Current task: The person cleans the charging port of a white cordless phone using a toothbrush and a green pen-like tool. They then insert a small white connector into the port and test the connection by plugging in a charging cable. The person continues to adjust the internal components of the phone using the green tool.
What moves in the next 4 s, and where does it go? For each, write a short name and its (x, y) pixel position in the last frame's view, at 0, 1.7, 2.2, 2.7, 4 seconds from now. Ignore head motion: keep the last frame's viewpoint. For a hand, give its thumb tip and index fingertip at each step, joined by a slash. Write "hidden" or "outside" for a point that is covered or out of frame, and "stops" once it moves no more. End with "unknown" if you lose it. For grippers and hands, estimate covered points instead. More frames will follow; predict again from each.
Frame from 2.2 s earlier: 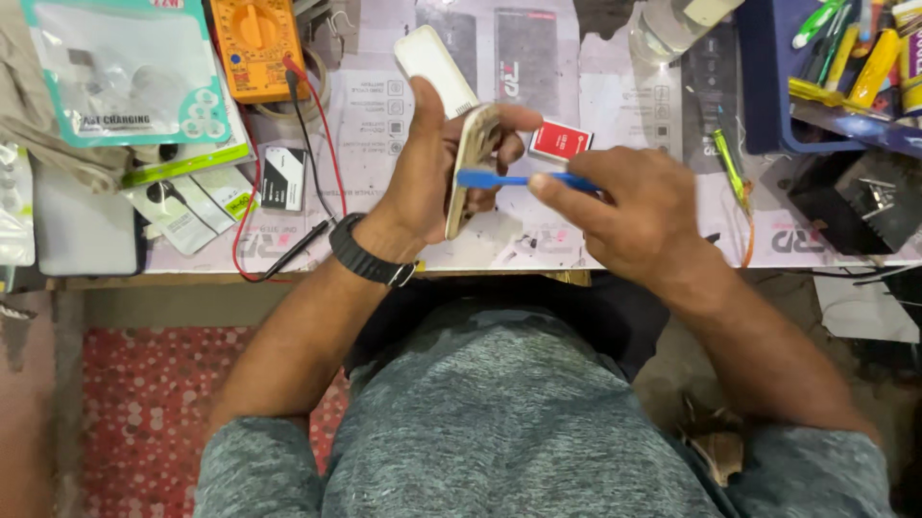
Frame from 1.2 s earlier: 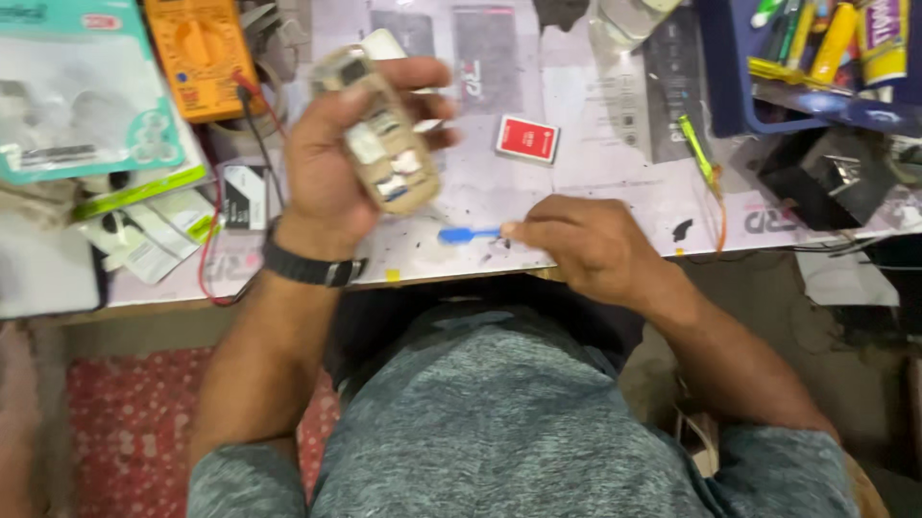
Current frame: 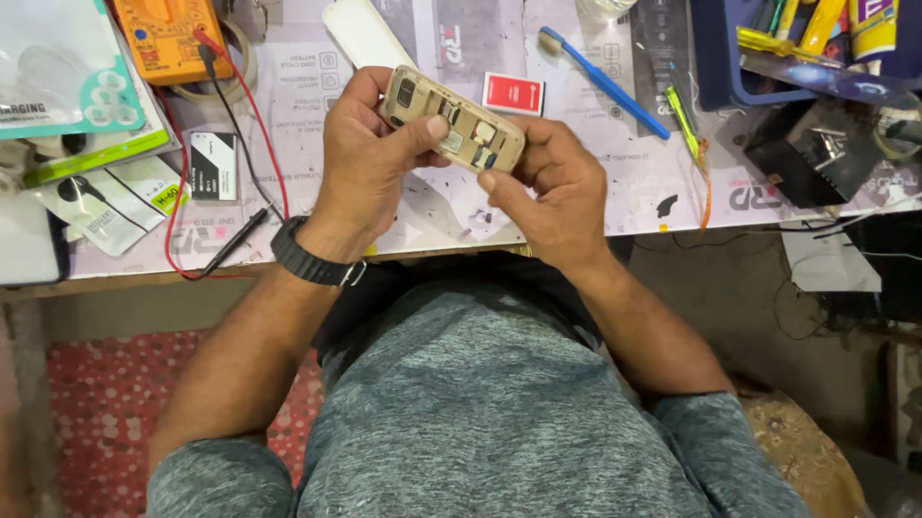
white keypad phone: (454, 124) hidden hidden hidden (436, 142)
right hand: (485, 178)/(499, 130) (522, 245)/(545, 205) (512, 231)/(517, 221) (594, 231)/(606, 218) (708, 133)/(725, 105)

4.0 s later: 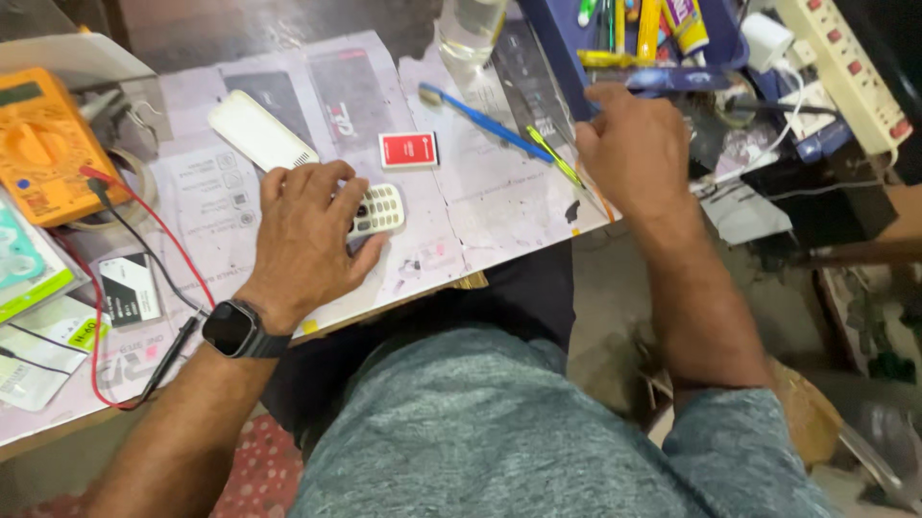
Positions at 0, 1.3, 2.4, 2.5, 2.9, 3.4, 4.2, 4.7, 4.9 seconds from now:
clear pen-like tool with orange cord: hidden (592, 147) (520, 130) stops
needle with orange thread: hidden hidden hidden hidden hidden (348, 333) (393, 330) (446, 230) (385, 218)
left hand: (378, 240)/(363, 185) (374, 232)/(362, 182) (335, 263)/(320, 221) (308, 307)/(287, 272) (263, 383)/(235, 381) (337, 333)/(348, 324) (227, 378)/(303, 379) (299, 392)/(294, 359) (357, 279)/(329, 262)
right hand: (584, 128)/(590, 101) (612, 142)/(594, 103) (537, 195)/(539, 183) (485, 292)/(472, 282) (408, 323)/(398, 311) (371, 335)/(362, 323) (498, 300)/(475, 295) (481, 218)/(466, 213) (420, 193)/(408, 183)

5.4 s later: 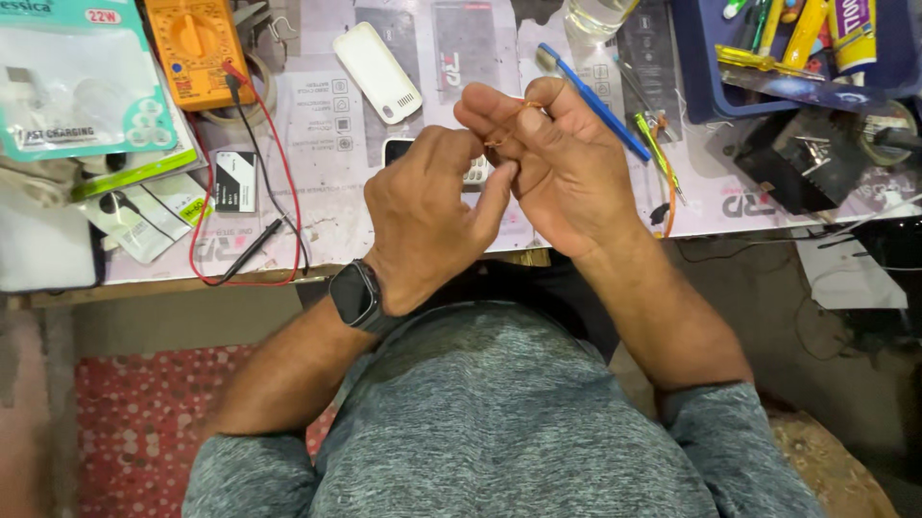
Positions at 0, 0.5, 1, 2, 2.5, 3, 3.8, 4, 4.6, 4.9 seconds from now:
white keypad phone: (403, 152) (403, 152) (403, 152) (458, 164) (462, 154) (439, 153) stops
needle with orange thread: (507, 132) (501, 120) (489, 130) (516, 182) (541, 209) (493, 200) (476, 189) (471, 206) (484, 213) (494, 220)
left hand: (512, 168)/(482, 161) (502, 151)/(468, 143) (473, 144)/(470, 144) (452, 187)/(457, 136) (457, 185)/(466, 132) (462, 167)/(457, 121) (460, 156)/(448, 111) (461, 157)/(447, 111) (460, 156)/(449, 126) (462, 157)/(450, 127)
right hand: (534, 115)/(527, 102) (530, 107)/(523, 100) (524, 121)/(530, 89) (540, 144)/(529, 146) (541, 147)/(538, 145) (503, 150)/(500, 146) (478, 149)/(479, 141) (471, 152)/(478, 141) (466, 144)/(468, 151) (464, 154)/(462, 166)

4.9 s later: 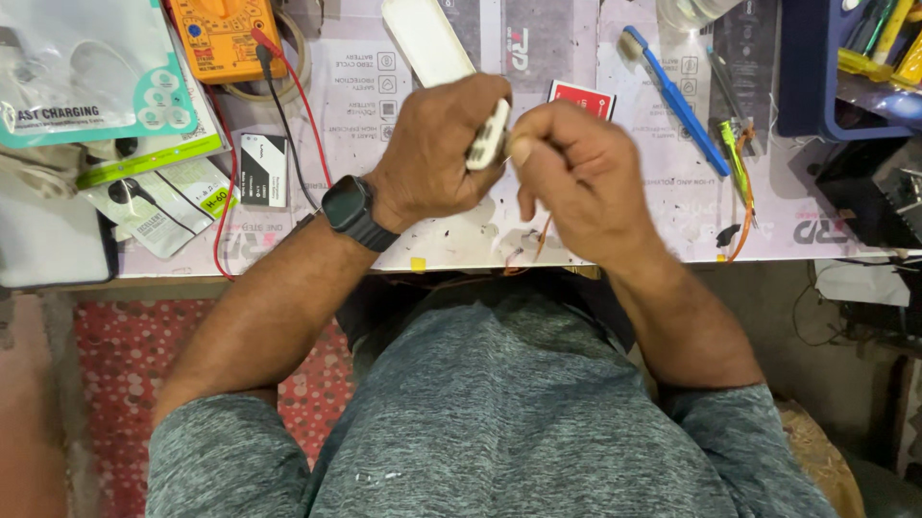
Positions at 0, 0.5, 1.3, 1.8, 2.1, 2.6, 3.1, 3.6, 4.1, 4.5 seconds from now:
needle with orange thread: (545, 227) (533, 223) (533, 242) (529, 245) (523, 255) (549, 211) (538, 234) (529, 252) (546, 227) (538, 240)
right hand: (519, 143)/(513, 156) (523, 139)/(526, 144) (520, 141)/(522, 147) (520, 143)/(523, 147) (525, 143)/(524, 148) (557, 129)/(555, 132) (538, 133)/(536, 137) (532, 131)/(537, 137) (529, 127)/(530, 144) (527, 133)/(530, 142)

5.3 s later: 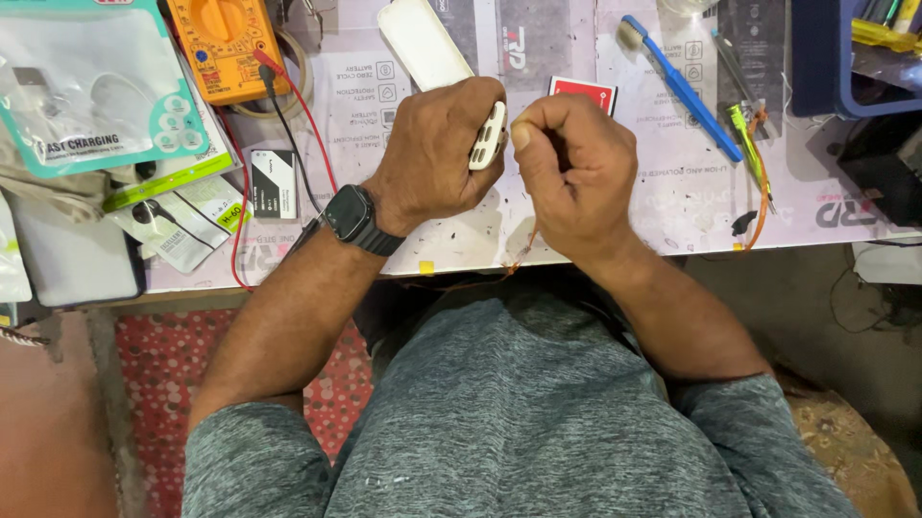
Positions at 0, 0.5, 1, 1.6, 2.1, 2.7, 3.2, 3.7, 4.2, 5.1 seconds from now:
right hand: (520, 128)/(526, 134) (522, 127)/(527, 132) (521, 125)/(528, 131) (520, 129)/(526, 141) (521, 127)/(529, 135) (526, 128)/(536, 136) (520, 135)/(533, 142) (521, 137)/(521, 152) (523, 137)/(533, 145) (520, 136)/(530, 141)

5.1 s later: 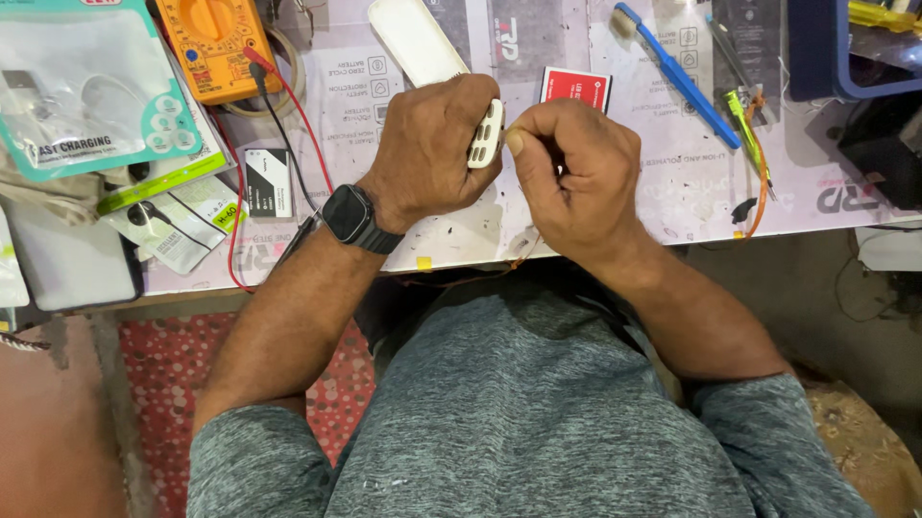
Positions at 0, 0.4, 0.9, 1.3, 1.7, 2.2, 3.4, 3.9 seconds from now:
white keypad phone: (484, 134) (484, 138) (483, 136) (484, 119) (488, 134) (498, 166) stops
needle with orange thread: (533, 242) (532, 239) (549, 209) (543, 207) (539, 176) (539, 187) (551, 206) (554, 221)
left hand: (501, 131)/(487, 107) (502, 138)/(491, 112) (500, 139)/(491, 112) (513, 155)/(488, 85) (508, 139)/(474, 129) (517, 158)/(514, 121) (517, 156)/(515, 121) (523, 164)/(521, 126)
right hand: (515, 132)/(525, 136) (516, 137)/(525, 144) (535, 122)/(534, 135) (537, 126)/(529, 127) (548, 132)/(537, 128) (543, 139)/(550, 139) (539, 145)/(548, 141) (542, 143)/(542, 155)

